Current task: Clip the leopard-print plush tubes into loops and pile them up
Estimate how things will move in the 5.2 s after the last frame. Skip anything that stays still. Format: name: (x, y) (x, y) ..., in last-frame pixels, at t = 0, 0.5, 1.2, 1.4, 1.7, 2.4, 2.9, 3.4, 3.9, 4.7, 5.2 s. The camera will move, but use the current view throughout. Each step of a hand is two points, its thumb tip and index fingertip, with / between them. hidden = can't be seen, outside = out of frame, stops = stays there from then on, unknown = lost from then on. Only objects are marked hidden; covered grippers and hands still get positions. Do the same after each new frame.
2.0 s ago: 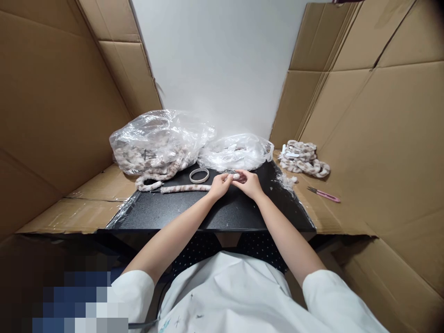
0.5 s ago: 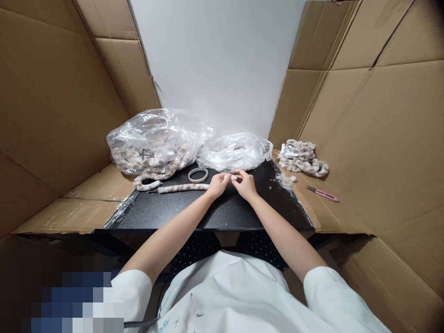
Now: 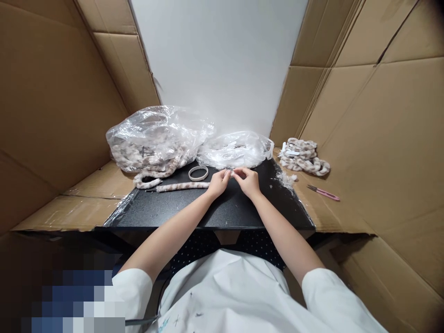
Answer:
left hand: (231, 171)/(229, 180) (232, 171)/(233, 179) (232, 172)/(232, 178) (232, 171)/(229, 179) (232, 171)/(228, 179) (233, 172)/(228, 180) (230, 172)/(223, 181) (218, 167)/(214, 176) (231, 175)/(229, 182) (227, 172)/(222, 180) (227, 172)/(223, 181)

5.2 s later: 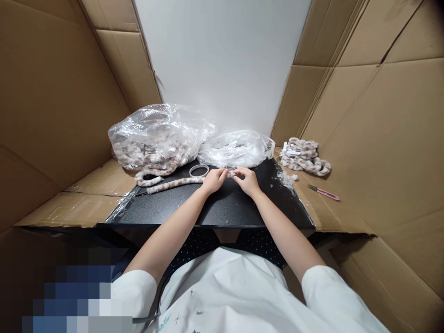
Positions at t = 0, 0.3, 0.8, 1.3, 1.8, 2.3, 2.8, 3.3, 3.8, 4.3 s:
right hand: (231, 176)/(230, 175) (231, 175)/(232, 177) (235, 170)/(235, 173) (232, 174)/(234, 176) (232, 174)/(233, 175) (236, 170)/(239, 171) (234, 172)/(237, 173) stops

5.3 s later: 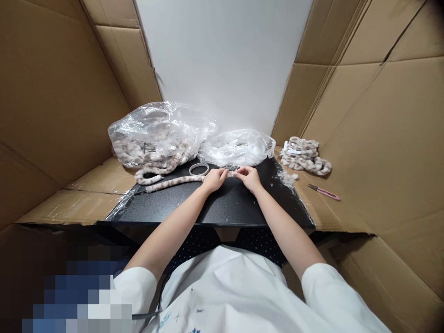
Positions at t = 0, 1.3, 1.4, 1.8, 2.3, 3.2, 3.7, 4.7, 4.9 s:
right hand: (231, 173)/(235, 174) (248, 163)/(252, 163) (258, 160)/(263, 160) (288, 175)/(286, 168) (288, 166)/(290, 169) (288, 175)/(288, 168) (287, 164)/(289, 165) (302, 150)/(292, 158) (296, 157)/(286, 166)

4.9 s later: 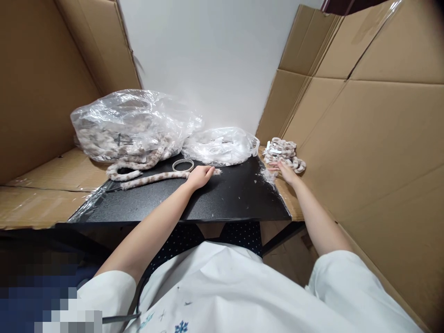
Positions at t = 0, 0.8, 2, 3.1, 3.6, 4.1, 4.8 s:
leopard-print plush tube: (172, 174) (170, 175) (101, 152) (120, 181) (117, 181) (120, 180) (132, 176)
roll of tape: (183, 166) (183, 166) (183, 166) (156, 160) (135, 152) (143, 154) (172, 159)
left hand: (214, 168)/(210, 178) (212, 164)/(207, 173) (147, 98)/(140, 113) (158, 162)/(149, 166) (129, 152)/(116, 160) (137, 156)/(126, 164) (175, 167)/(171, 167)
right hand: (277, 156)/(268, 164) (287, 155)/(286, 152) (229, 174)/(232, 165) (228, 178)/(234, 169) (146, 180)/(157, 167) (162, 164)/(175, 155) (229, 183)/(237, 173)

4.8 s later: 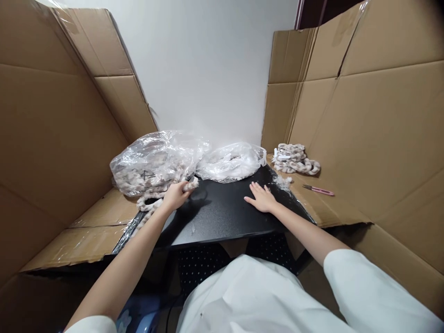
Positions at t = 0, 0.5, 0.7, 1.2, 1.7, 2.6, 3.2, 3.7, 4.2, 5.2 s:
roll of tape: (189, 182) (175, 183) (184, 183) (191, 189) (184, 184) (191, 189) stops
left hand: (193, 189)/(190, 190) (180, 187)/(179, 188) (183, 189)/(182, 189) (191, 198)/(192, 194) (184, 192)/(184, 192) (196, 196)/(193, 197) stops
right hand: (245, 196)/(251, 185) (188, 199)/(198, 187) (180, 194)/(189, 183) (231, 198)/(235, 185) (184, 193)/(190, 181) (226, 197)/(229, 184) (257, 176)/(266, 171) (243, 209)/(241, 194) (259, 200)/(254, 185) (274, 206)/(268, 192)

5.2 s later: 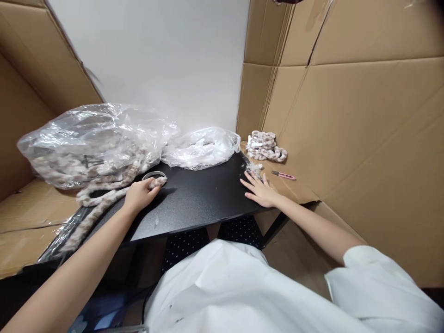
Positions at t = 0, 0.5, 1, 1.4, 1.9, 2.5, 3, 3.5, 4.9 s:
leopard-print plush tube: (110, 199) (151, 195) (205, 182) (210, 183) (202, 179) (164, 154) (174, 184) (185, 181) (196, 174)
left hand: (160, 186)/(156, 189) (196, 167)/(193, 179) (239, 165)/(246, 162) (245, 191)/(250, 189) (186, 131)/(187, 146) (103, 105)/(107, 121) (167, 150)/(164, 159) (195, 176)/(194, 182) (193, 175)/(194, 181)
right hand: (244, 192)/(240, 178) (225, 148)/(221, 139) (231, 154)/(232, 142) (224, 159)/(224, 145) (195, 169)/(195, 174) (196, 175)/(203, 180) (207, 167)/(209, 165) (199, 173)/(199, 172) (199, 175)/(202, 174)

